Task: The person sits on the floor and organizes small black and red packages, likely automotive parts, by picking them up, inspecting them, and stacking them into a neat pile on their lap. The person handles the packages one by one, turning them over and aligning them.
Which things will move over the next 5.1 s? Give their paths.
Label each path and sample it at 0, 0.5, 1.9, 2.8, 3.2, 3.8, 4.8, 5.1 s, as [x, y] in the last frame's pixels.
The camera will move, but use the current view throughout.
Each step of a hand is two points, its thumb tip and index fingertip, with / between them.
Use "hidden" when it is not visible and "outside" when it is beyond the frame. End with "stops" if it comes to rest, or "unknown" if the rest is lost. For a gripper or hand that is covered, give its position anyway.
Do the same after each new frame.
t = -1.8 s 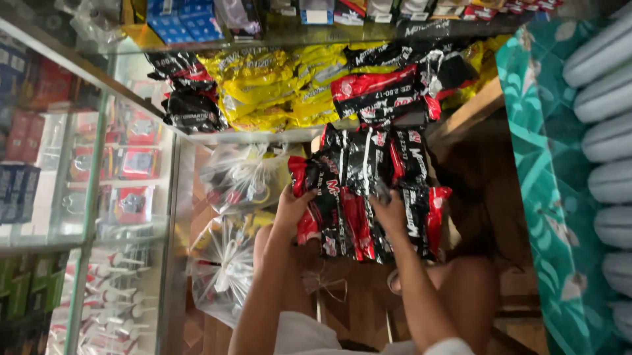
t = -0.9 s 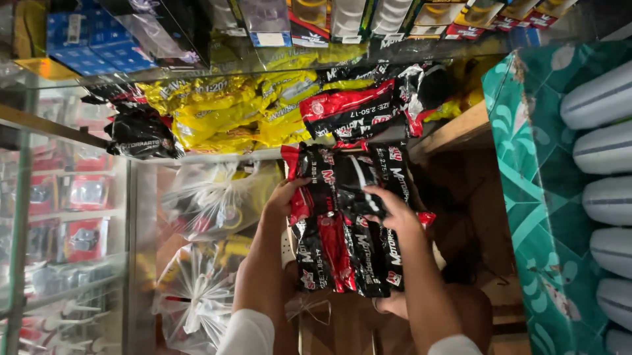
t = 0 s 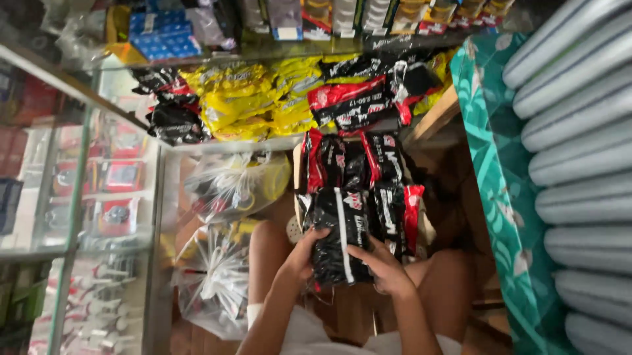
black and red tube packet with white seam: [341, 237] [333, 274] [355, 263] [357, 250] [365, 268] [356, 269] [351, 264] [346, 260]
small grey wiping cloth: [365, 220] [362, 261] [397, 252] [363, 265] [394, 236] [391, 242] [354, 264] [361, 254]
left hand: [327, 231]/[333, 222] [320, 274]/[324, 246] [346, 266]/[341, 237] [320, 243]/[348, 233] [352, 264]/[356, 234] [350, 270]/[349, 237] [341, 264]/[343, 238] [330, 260]/[336, 237]
right hand: [353, 247]/[356, 231] [364, 269]/[378, 236] [337, 305]/[371, 257] [324, 330]/[341, 266] [341, 278]/[362, 225] [338, 278]/[356, 228] [362, 283]/[358, 263] [345, 301]/[352, 259]

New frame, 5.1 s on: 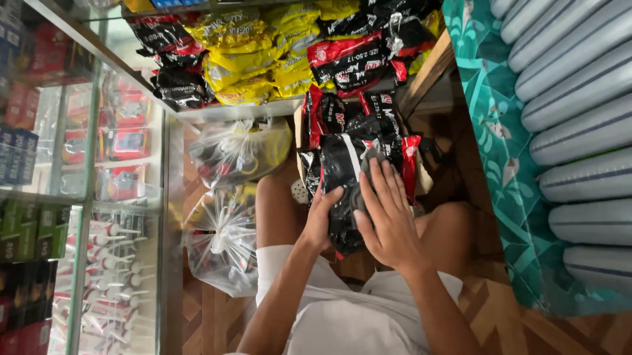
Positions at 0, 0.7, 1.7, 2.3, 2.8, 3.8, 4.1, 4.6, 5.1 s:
black and red tube packet with white seam: [354, 192] [362, 201] [380, 204] [384, 186] [368, 209] [364, 219] [360, 214] [374, 216] [383, 214]
small grey wiping cloth: [369, 168] [387, 154] [417, 217] [417, 206] [368, 183] [394, 174] [382, 185] [392, 178] [381, 171]
left hand: [339, 191]/[343, 174] [362, 202]/[357, 173] [359, 220]/[358, 183] [398, 206]/[362, 147] [362, 193]/[359, 162] [350, 193]/[376, 198] [343, 191]/[368, 195] [368, 197]/[392, 203] [379, 193]/[393, 194]
right hand: [355, 212]/[362, 171] [383, 165]/[382, 141] [412, 206]/[385, 200] [403, 217]/[388, 221] [353, 223]/[369, 179] [376, 215]/[396, 176] [367, 232]/[385, 186] [386, 221]/[407, 175] [377, 220]/[404, 163]

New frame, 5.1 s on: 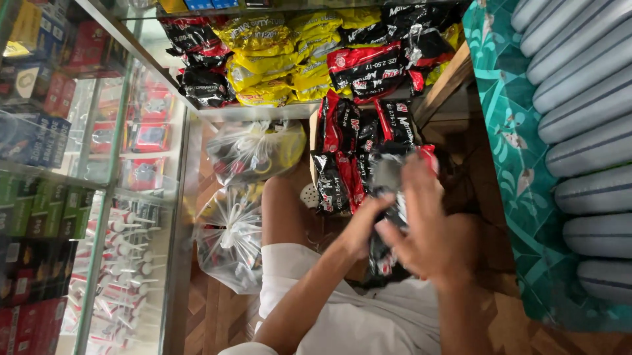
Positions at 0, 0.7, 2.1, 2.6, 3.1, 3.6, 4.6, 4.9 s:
black and red tube packet with white seam: [391, 217] [357, 214] [340, 190] [321, 209] [345, 200] [362, 183] [377, 130] [373, 131]
small grey wiping cloth: [391, 173] [382, 161] [373, 199] [344, 220] [381, 246] [383, 185] [387, 120] [389, 128]
left hand: [388, 196]/[402, 198] [358, 191]/[366, 187] [313, 170]/[344, 175] [302, 192]/[327, 191] [342, 178]/[316, 169] [373, 175]/[338, 159] [367, 130]/[358, 106] [368, 131]/[359, 109]
right hand: [385, 220]/[414, 166] [367, 189]/[392, 146] [334, 246]/[348, 200] [328, 265]/[343, 223] [368, 250]/[374, 233] [366, 195]/[378, 171] [379, 118]/[384, 120] [384, 128]/[389, 123]

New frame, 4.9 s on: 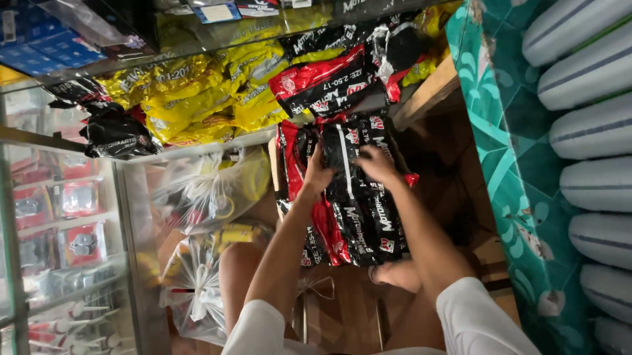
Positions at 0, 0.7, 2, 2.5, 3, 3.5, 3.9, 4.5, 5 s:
black and red tube packet with white seam: [346, 160] [344, 158] [337, 199] stops
black and red tube packet, size 2.75-17: [379, 138] [378, 144] [334, 258] [331, 287] [343, 302] [358, 320] [357, 321] [335, 275] [325, 284]
small grey wiping cloth: [363, 156] hidden [412, 257] outside outside [353, 338] [350, 335] outside outside
left hand: [338, 168]/[323, 139] [366, 178]/[369, 162] [327, 271]/[327, 243] [315, 316]/[313, 280] outside/[320, 285] outside/[340, 309] outside/[338, 304] [308, 305]/[330, 292] [313, 333]/[316, 300]
right hand: [358, 158]/[363, 147] [364, 163]/[394, 148] [403, 271]/[421, 240] outside/[340, 352] outside outside/[351, 350] outside/[352, 341] outside outside

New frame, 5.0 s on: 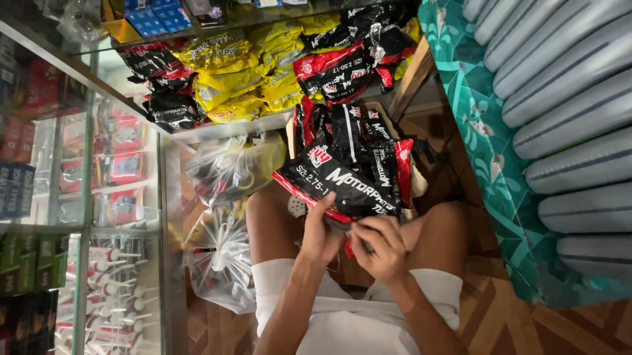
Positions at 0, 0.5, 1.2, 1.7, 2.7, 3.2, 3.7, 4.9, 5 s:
black and red tube packet, size 2.75-17: [338, 187] [327, 190] [329, 195] [317, 187] [330, 210] [351, 212] [345, 221] [335, 184] [333, 184]
small grey wiping cloth: [346, 227] [362, 219] [376, 199] [358, 227] [346, 214] [367, 174] [340, 181] [341, 209] [363, 192]
left hand: [332, 196]/[333, 180] [316, 193]/[327, 181] [330, 205]/[334, 190] [316, 199]/[328, 185] [319, 230]/[329, 213] [356, 238]/[344, 194] [359, 239]/[334, 189] [328, 202]/[334, 200] [339, 203]/[343, 193]
right hand: [351, 231]/[354, 228] [365, 227]/[365, 217] [377, 206]/[381, 198] [354, 227]/[359, 216] [357, 288]/[361, 210] [344, 229]/[359, 178] [327, 228]/[338, 179] [327, 259]/[349, 208] [340, 236]/[371, 185]

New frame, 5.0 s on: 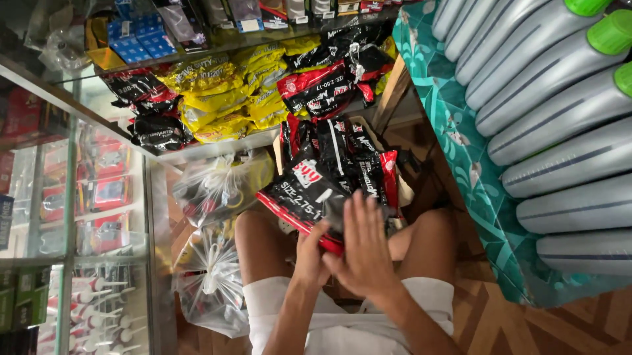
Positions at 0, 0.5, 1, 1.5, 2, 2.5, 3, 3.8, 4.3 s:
black and red tube packet, size 2.75-17: [318, 202] [320, 197] [337, 216] [319, 205] [323, 216] [348, 221] [328, 243] [303, 234] [320, 248]
small grey wiping cloth: [346, 209] [335, 227] [351, 176] [374, 198] [389, 213] [381, 244] [367, 240] [333, 231] [330, 202]
left hand: [324, 221]/[329, 210] [310, 207]/[328, 204] [349, 238]/[336, 209] [287, 217]/[308, 203] [323, 240]/[328, 212] [341, 240]/[299, 200] [325, 248]/[322, 218] [288, 236]/[308, 228] [317, 248]/[332, 248]
right hand: [325, 254]/[353, 201] [320, 273]/[341, 226] [335, 219]/[347, 162] [313, 279]/[316, 229] [420, 225]/[394, 206] [379, 246]/[363, 227] [348, 243]/[355, 195] [326, 273]/[341, 220] [317, 254]/[332, 207]

